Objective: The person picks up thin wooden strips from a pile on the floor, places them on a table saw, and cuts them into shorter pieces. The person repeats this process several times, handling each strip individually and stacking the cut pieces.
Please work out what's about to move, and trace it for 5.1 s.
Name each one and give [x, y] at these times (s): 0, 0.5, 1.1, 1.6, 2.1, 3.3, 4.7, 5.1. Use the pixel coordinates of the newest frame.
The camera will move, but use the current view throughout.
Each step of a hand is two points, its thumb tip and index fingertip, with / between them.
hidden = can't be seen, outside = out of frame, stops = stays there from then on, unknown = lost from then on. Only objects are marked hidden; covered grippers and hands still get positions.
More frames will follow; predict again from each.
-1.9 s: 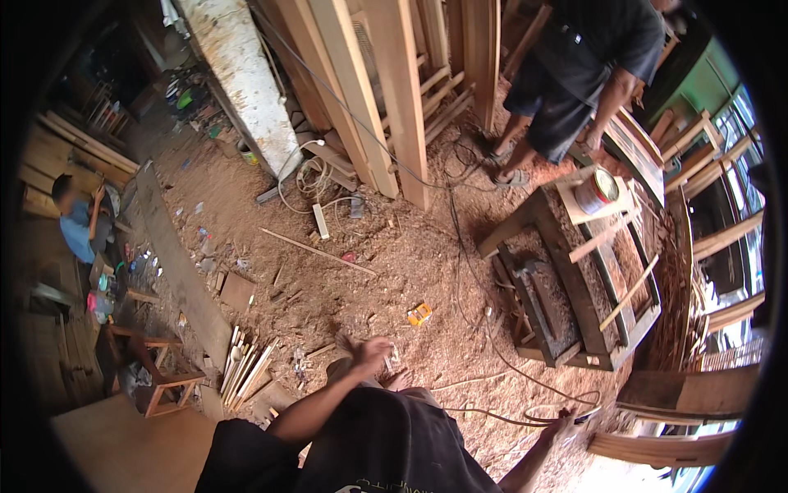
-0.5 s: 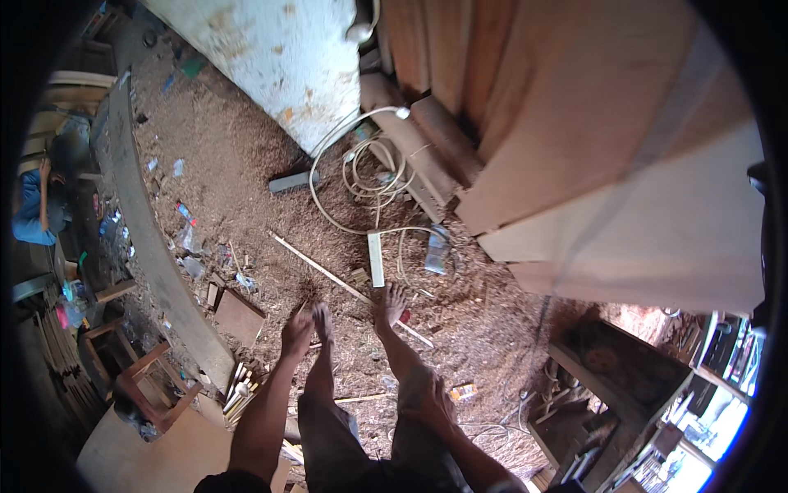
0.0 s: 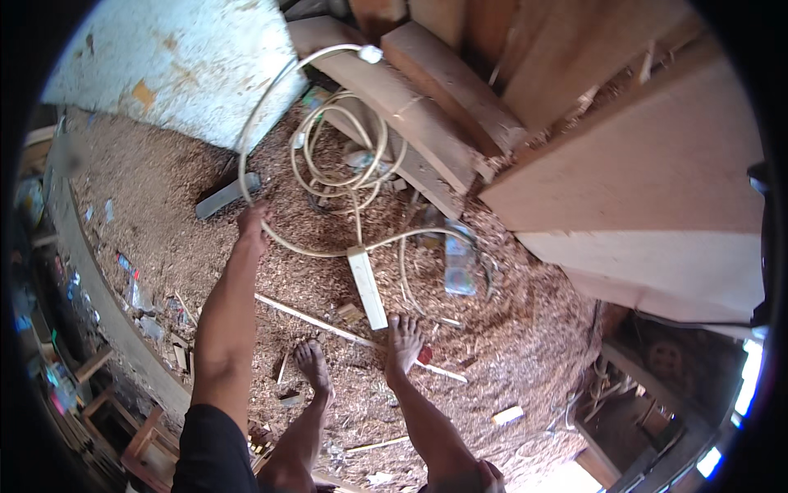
white power strip with cord: [367, 287] hidden hidden hidden hidden [396, 233] stops
right hand: [391, 377]/[419, 352] outside unknown

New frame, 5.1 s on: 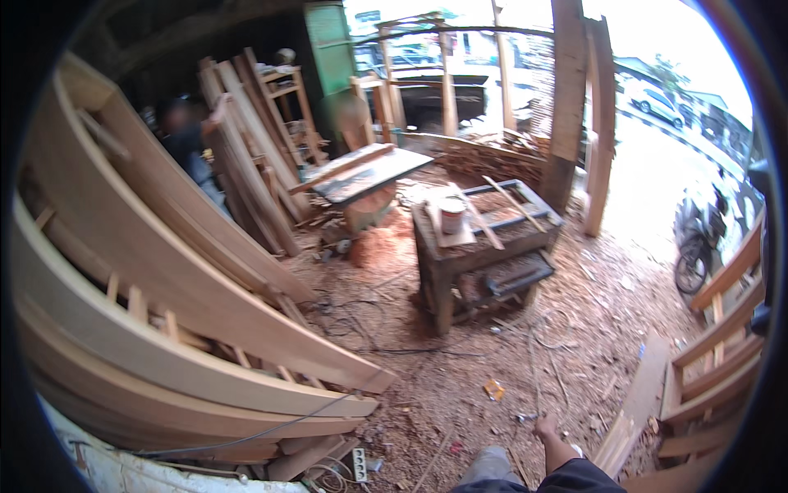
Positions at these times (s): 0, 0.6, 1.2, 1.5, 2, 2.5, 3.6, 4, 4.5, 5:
left hand: [270, 466]/[254, 456] [493, 417]/[489, 416] [553, 353]/[549, 356] [583, 267]/[580, 272] [569, 240]/[565, 244] [540, 226]/[540, 231] [484, 183]/[484, 187] [467, 180]/[468, 186] [441, 173]/[442, 176] [462, 184]/[462, 189]
right hand: [534, 425]/[535, 424] [610, 412]/[608, 412] [621, 382]/[618, 384] [636, 317]/[635, 317] [601, 251]/[600, 253] [563, 208]/[562, 211] [499, 156]/[499, 158] [485, 162]/[486, 164] [458, 152]/[459, 155] [456, 155]/[458, 159]

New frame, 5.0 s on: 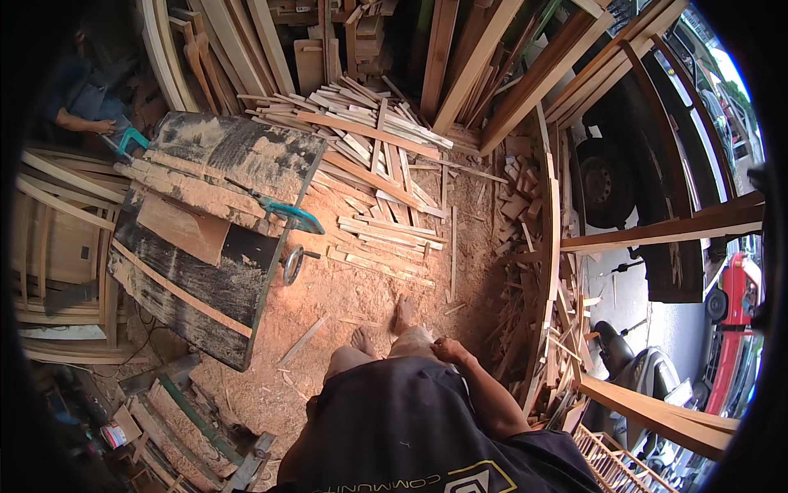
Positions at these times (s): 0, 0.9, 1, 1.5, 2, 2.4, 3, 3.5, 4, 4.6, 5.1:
short pale wooden strip: [388, 271] [388, 271] [386, 273] [381, 272] [400, 220] [416, 199] [403, 252] [417, 243] [417, 244] [421, 281] [443, 248]
left hand: [326, 390]/[324, 388] [359, 331]/[357, 325] [358, 330]/[355, 325] [365, 333]/[362, 330] [396, 313]/[395, 306] [473, 205]/[492, 181] outside/[639, 466] outside [606, 487]/[673, 399] [464, 298]/[541, 263] [334, 333]/[334, 335]
right hand: [431, 348]/[436, 347] [421, 293]/[422, 291] [417, 290]/[420, 285] [417, 302]/[420, 300] [436, 266]/[445, 260] [442, 251]/[443, 258] [424, 293]/[425, 299] [431, 285]/[431, 290] [432, 285]/[434, 290] [431, 312]/[425, 306] [442, 279]/[434, 278]

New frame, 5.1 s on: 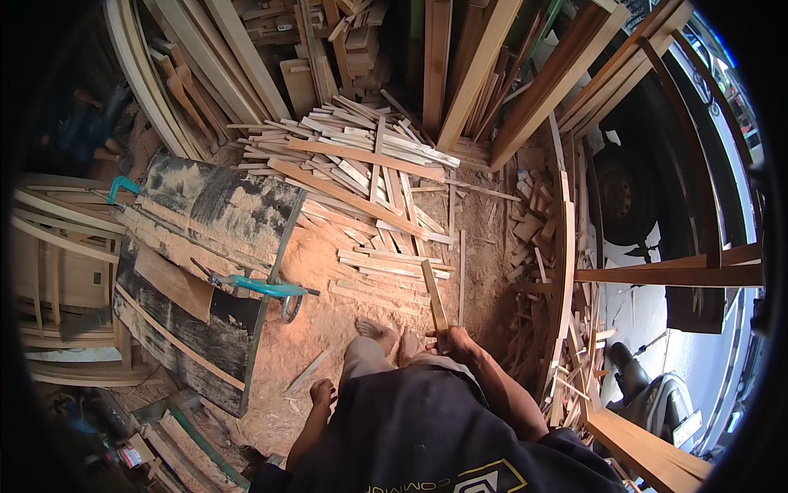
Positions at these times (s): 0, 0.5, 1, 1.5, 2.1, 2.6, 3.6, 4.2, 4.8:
short pale wooden strip: [436, 303] [350, 200] [290, 232] [282, 213] [276, 166] [175, 379] [444, 309] [524, 371] [528, 358]
left hand: [330, 378]/[331, 378] [342, 348]/[341, 346] [346, 334]/[347, 335] [336, 269]/[352, 273] [355, 351]/[365, 350] [347, 405]/[353, 405] [374, 389]/[372, 385] [400, 388]/[400, 387] [382, 402]/[382, 397]
right hand: [436, 332]/[429, 330] [389, 273]/[391, 266] [355, 254]/[358, 251] [361, 228]/[362, 237] [334, 188]/[341, 207] [302, 385]/[294, 376] [485, 380]/[487, 374] [541, 409]/[544, 408] [538, 395]/[541, 393]

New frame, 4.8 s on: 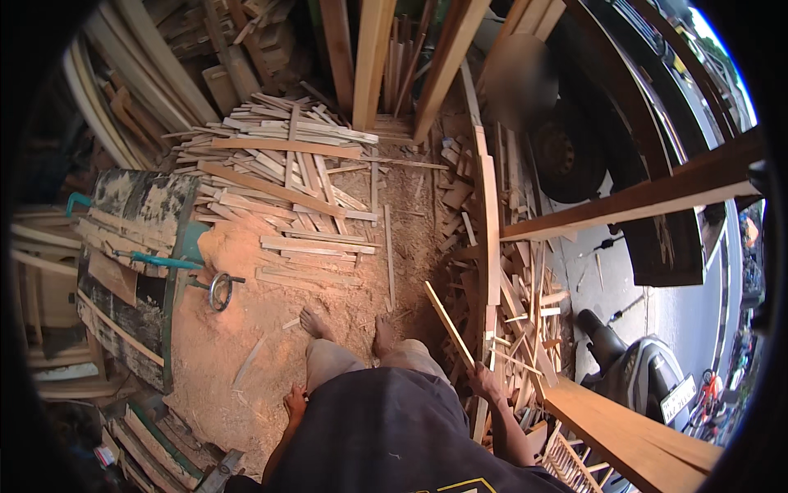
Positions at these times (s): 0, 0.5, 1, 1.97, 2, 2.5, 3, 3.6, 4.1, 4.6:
short pale wooden strip: [452, 329] [444, 340] [444, 313] [371, 241] [366, 235] [328, 196] [323, 227] [318, 235] [271, 177] [314, 205]
long orange-brown wooden strip: [271, 189] [271, 189] [271, 189] [271, 189] [271, 189] [271, 189] [250, 182] [243, 166] stops
left hand: [297, 382]/[301, 378] [317, 379]/[315, 374] [316, 381]/[318, 378] [219, 154]/[219, 156] [217, 154]/[218, 157] [210, 175]/[208, 181] stops
right hand: [469, 371]/[474, 369] [454, 368]/[457, 370] [453, 345]/[456, 350] [368, 250]/[376, 262] [363, 242]/[371, 254] [340, 202]/[341, 197] [346, 232]/[347, 223] [348, 234]/[349, 229] [302, 183]/[302, 177] [333, 203]/[334, 203]

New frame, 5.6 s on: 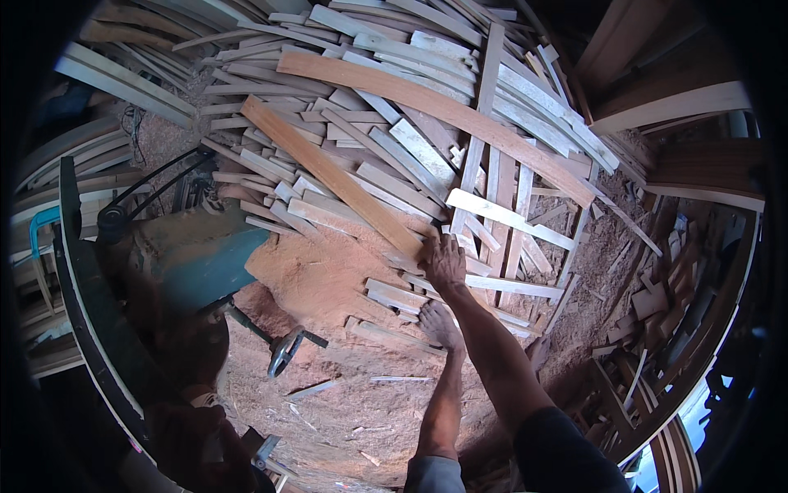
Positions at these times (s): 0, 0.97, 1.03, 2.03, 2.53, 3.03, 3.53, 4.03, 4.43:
long orange-brown wooden strip: [337, 180] [370, 218] [371, 223] hidden hidden outside outside outside outside
right hand: [422, 265]/[435, 238] [458, 295]/[451, 278] [460, 304]/[457, 289] unknown

